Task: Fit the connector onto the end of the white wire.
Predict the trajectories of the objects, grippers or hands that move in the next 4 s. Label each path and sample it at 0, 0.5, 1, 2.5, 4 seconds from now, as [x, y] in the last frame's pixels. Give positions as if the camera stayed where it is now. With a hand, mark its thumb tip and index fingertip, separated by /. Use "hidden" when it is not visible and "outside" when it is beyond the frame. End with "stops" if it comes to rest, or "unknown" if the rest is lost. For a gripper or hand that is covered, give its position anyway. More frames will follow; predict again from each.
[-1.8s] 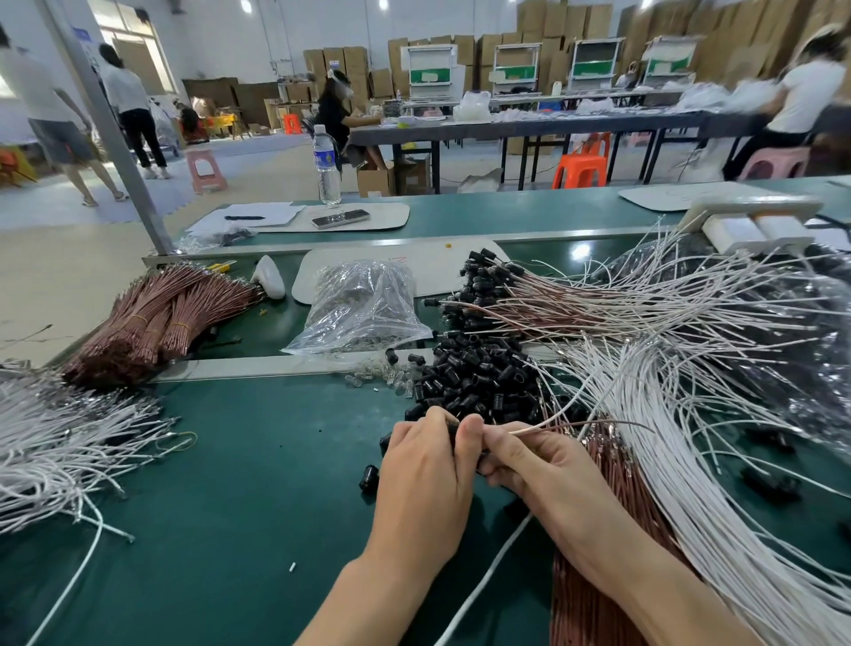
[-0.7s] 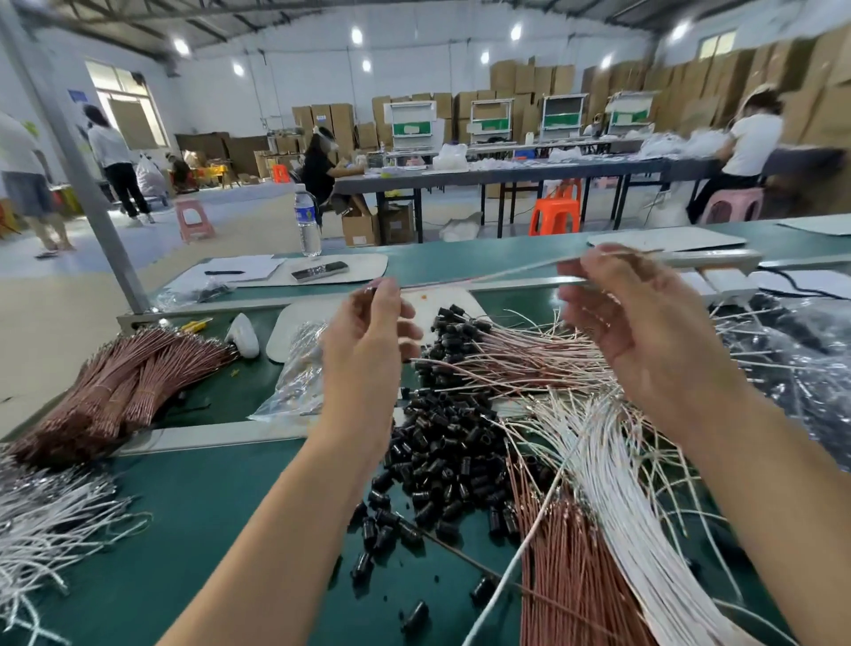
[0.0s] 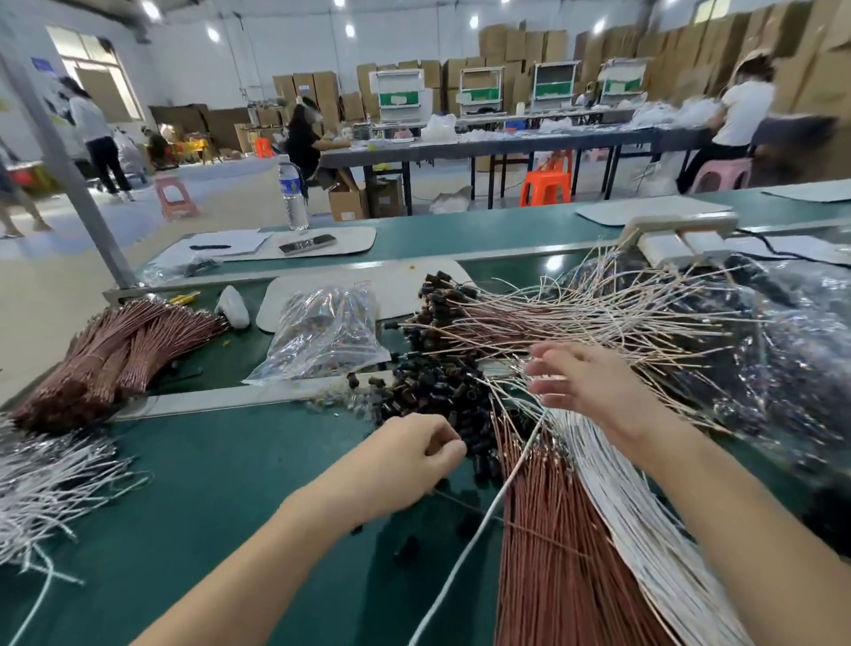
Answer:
brown wire: [511, 525] [551, 549] hidden [370, 418] [385, 430]
black connector: hidden hidden hidden [419, 471] [421, 424]
left hand: [463, 440]/[458, 453] [546, 534]/[553, 496] [487, 365]/[495, 366] [366, 427]/[371, 419] [387, 444]/[388, 440]
right hand: [547, 358]/[529, 357] [557, 382]/[537, 367] [591, 337]/[583, 320] [408, 471]/[401, 454] [426, 434]/[421, 410]

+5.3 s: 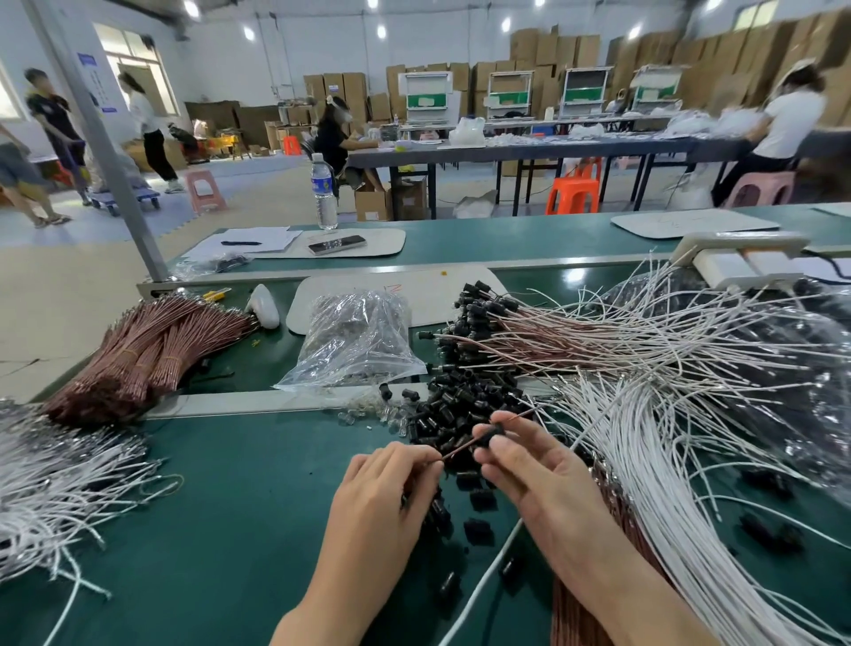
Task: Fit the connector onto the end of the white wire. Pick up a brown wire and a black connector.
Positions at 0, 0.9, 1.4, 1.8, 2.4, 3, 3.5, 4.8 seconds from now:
brown wire: [459, 450] [455, 459] [626, 396] [779, 416] [794, 423] [736, 389] [603, 400] [608, 425]
black connector: [489, 436] [472, 451] [614, 399] [713, 413] [724, 416] [677, 393] [545, 420] [558, 418]
white wire: hidden hidden hidden hidden [638, 442] [558, 357] [392, 448] [418, 469]
left hand: [441, 466]/[437, 465] [448, 475]/[445, 470] [464, 458]/[466, 455] [604, 437]/[616, 433] [634, 436]/[607, 458] [501, 233]/[516, 246] [297, 419]/[316, 417] [529, 492]/[533, 470]
right hand: [495, 448]/[486, 421] [479, 457]/[469, 432] [622, 396]/[625, 382] [705, 409]/[725, 400] [721, 413]/[743, 403] [657, 390]/[671, 380] [539, 424]/[534, 408] [551, 427]/[543, 410]

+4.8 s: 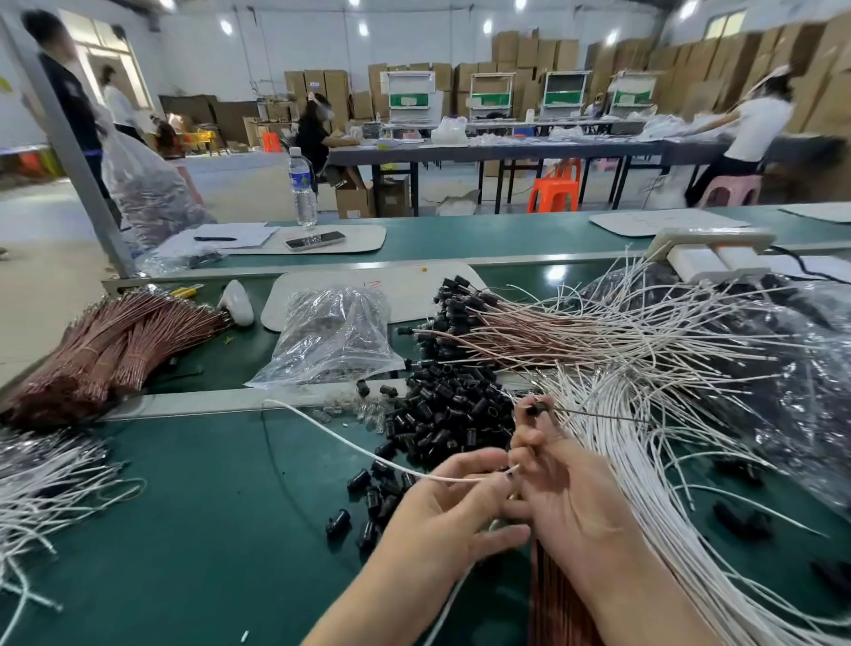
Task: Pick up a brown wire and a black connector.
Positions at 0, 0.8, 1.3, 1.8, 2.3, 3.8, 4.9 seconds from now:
brown wire: [585, 414] [540, 411] [557, 412] [557, 415] [554, 420] [548, 421] [552, 437]
black connector: [536, 409] [472, 445] [476, 445] [476, 439] [491, 430] [469, 443] [472, 434]
white wire: [392, 464] [339, 454] [334, 463] [330, 473] [322, 466] [314, 473] [383, 434]
left hand: [506, 483]/[511, 461] [441, 454]/[458, 447] [449, 458]/[463, 447] [451, 454]/[463, 434] [440, 448]/[440, 432] [442, 445]/[447, 445] [382, 420]/[398, 438]
right hand: [529, 418]/[520, 401] [473, 440]/[462, 418] [483, 436]/[474, 423] [479, 432]/[476, 417] [501, 432]/[480, 408] [482, 453]/[460, 414] [486, 440]/[471, 423]

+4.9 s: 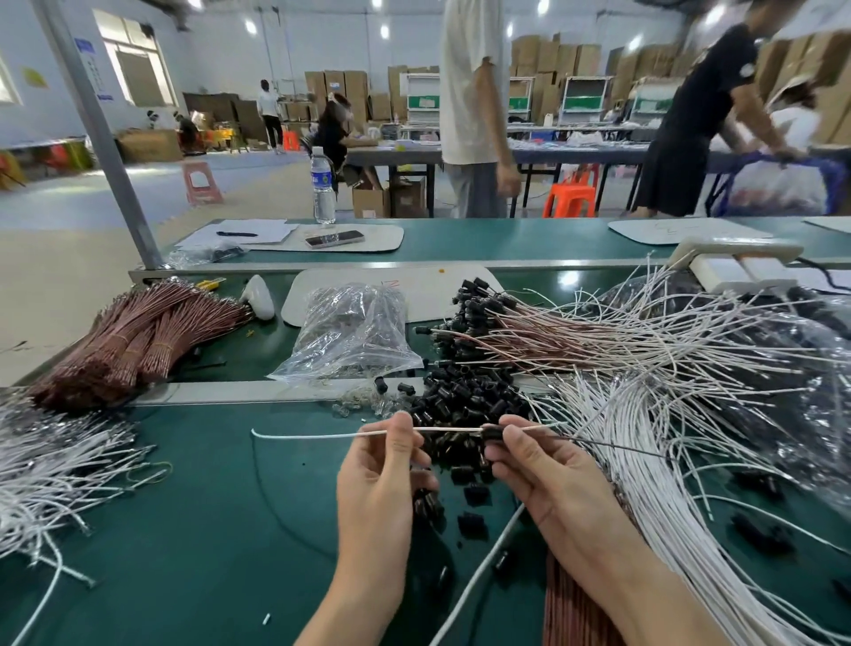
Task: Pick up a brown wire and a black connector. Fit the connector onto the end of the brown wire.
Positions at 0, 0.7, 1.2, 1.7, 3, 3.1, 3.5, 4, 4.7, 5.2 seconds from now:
brown wire: [572, 440] [576, 442] [573, 442] [576, 451] [595, 456] [594, 456] [591, 458] [590, 455] [554, 441] [556, 434]
black connector: [492, 433] [484, 440] [482, 439] [473, 449] [561, 450] [562, 450] [566, 448] [562, 446] [518, 435] [530, 430]
white wire: [406, 429] [446, 434] [460, 435] [510, 444] [539, 446] [538, 446] [545, 442] [543, 440] [501, 432] [506, 431]
left hand: [406, 415]/[419, 434] [422, 417]/[431, 421] [403, 412]/[412, 423] [459, 439]/[465, 446] [454, 440]/[463, 431] [453, 441]/[464, 428] [456, 442]/[470, 434] [437, 435]/[459, 432] [398, 420]/[419, 421] [404, 420]/[427, 422]
right hand: [506, 439]/[491, 422] [496, 446]/[481, 424] [497, 449]/[481, 427] [489, 451]/[471, 427] [497, 452]/[497, 410] [500, 454]/[497, 408] [502, 449]/[502, 405] [511, 440]/[507, 410] [516, 429]/[488, 422] [536, 416]/[495, 420]

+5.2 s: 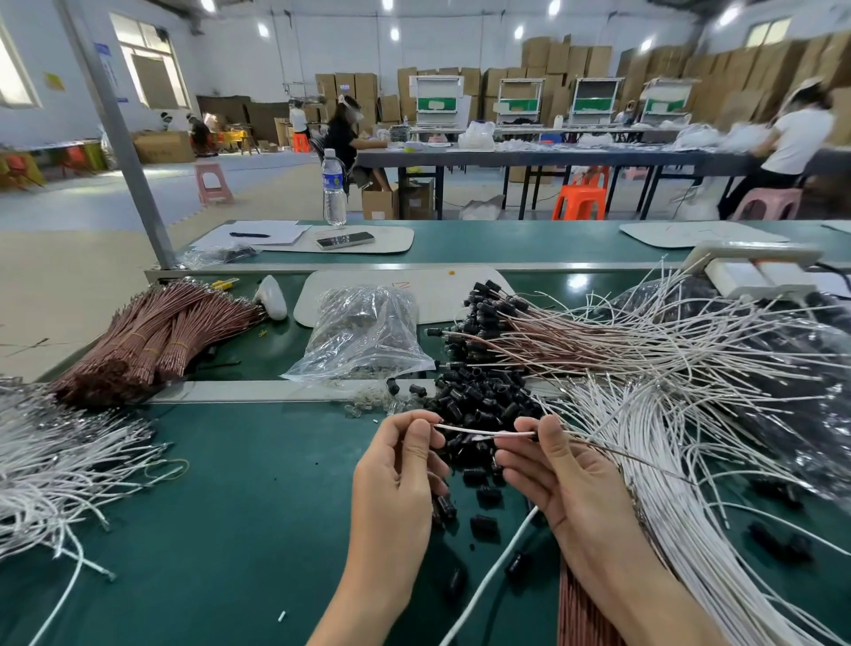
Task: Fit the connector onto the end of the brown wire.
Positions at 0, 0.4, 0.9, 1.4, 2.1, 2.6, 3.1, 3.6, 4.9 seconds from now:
black connector: [543, 434] [541, 432] [538, 434] [526, 444] [530, 456] [537, 452] [529, 449] [512, 441] [523, 448]
white wire: [519, 434] [517, 429] [517, 431] [550, 444] [561, 457] [569, 451] [561, 454] [557, 438] [566, 448]
left hand: [417, 422]/[439, 424] [426, 420]/[448, 420] [435, 425]/[454, 431] [462, 443]/[480, 441] [465, 446]/[474, 460] [472, 450]/[483, 464] [460, 445]/[475, 457] [462, 442]/[475, 452] [478, 451]/[490, 466]
right hand: [549, 420]/[508, 423] [549, 421]/[507, 418] [542, 421]/[506, 418] [521, 426]/[489, 426] [492, 460]/[490, 427] [494, 455]/[501, 418] [492, 455]/[491, 424] [514, 431]/[497, 435] [490, 449]/[476, 446]

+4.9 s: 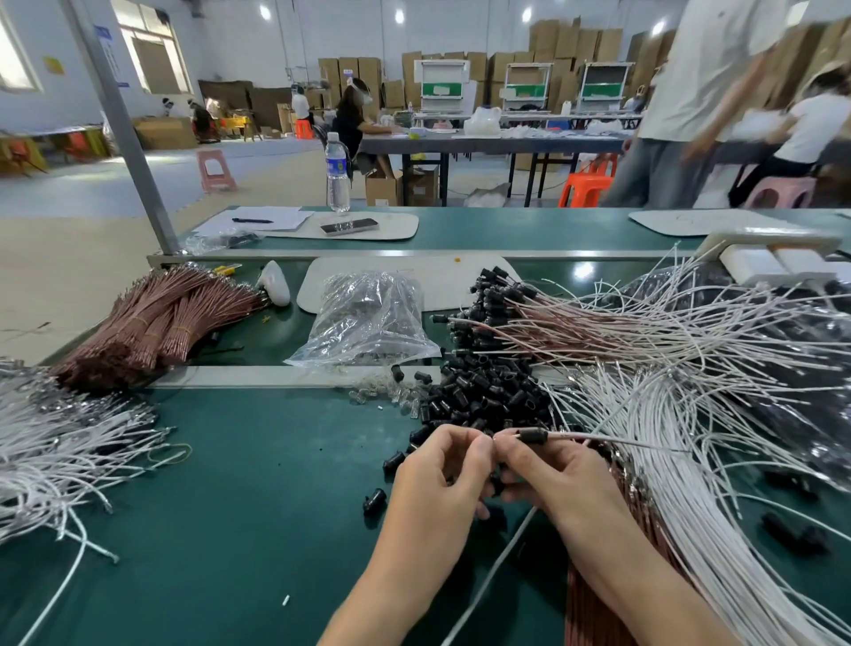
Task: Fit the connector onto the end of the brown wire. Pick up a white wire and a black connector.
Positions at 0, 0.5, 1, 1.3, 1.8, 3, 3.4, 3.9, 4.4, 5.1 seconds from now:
black connector: [532, 436] [547, 428] [552, 428] [545, 434] [542, 437] [533, 438] [514, 435] [504, 446] [502, 440] [499, 440]
white wire: [576, 436] [588, 431] [595, 433] [587, 438] [586, 439] [581, 436] [573, 427] [574, 436] stops
small clear plastic insert: hidden hidden [462, 414] [492, 441] [494, 443] [491, 447] [488, 441] [490, 449] [487, 441] hidden
left hand: [485, 438]/[498, 453] [414, 397]/[420, 388] [464, 410]/[467, 401] [483, 447]/[489, 432] [485, 452]/[490, 438] [491, 461]/[493, 446] [488, 456]/[490, 444] [490, 463]/[493, 447] [488, 455]/[487, 441] [478, 457]/[484, 439]
right hand: [498, 436]/[483, 434] [518, 428]/[498, 434] [522, 425]/[502, 428] [516, 425]/[494, 436] [513, 430]/[493, 436] [496, 441]/[481, 444] [527, 421]/[492, 428] [518, 425]/[482, 439] [507, 439]/[483, 432] [500, 440]/[476, 445]

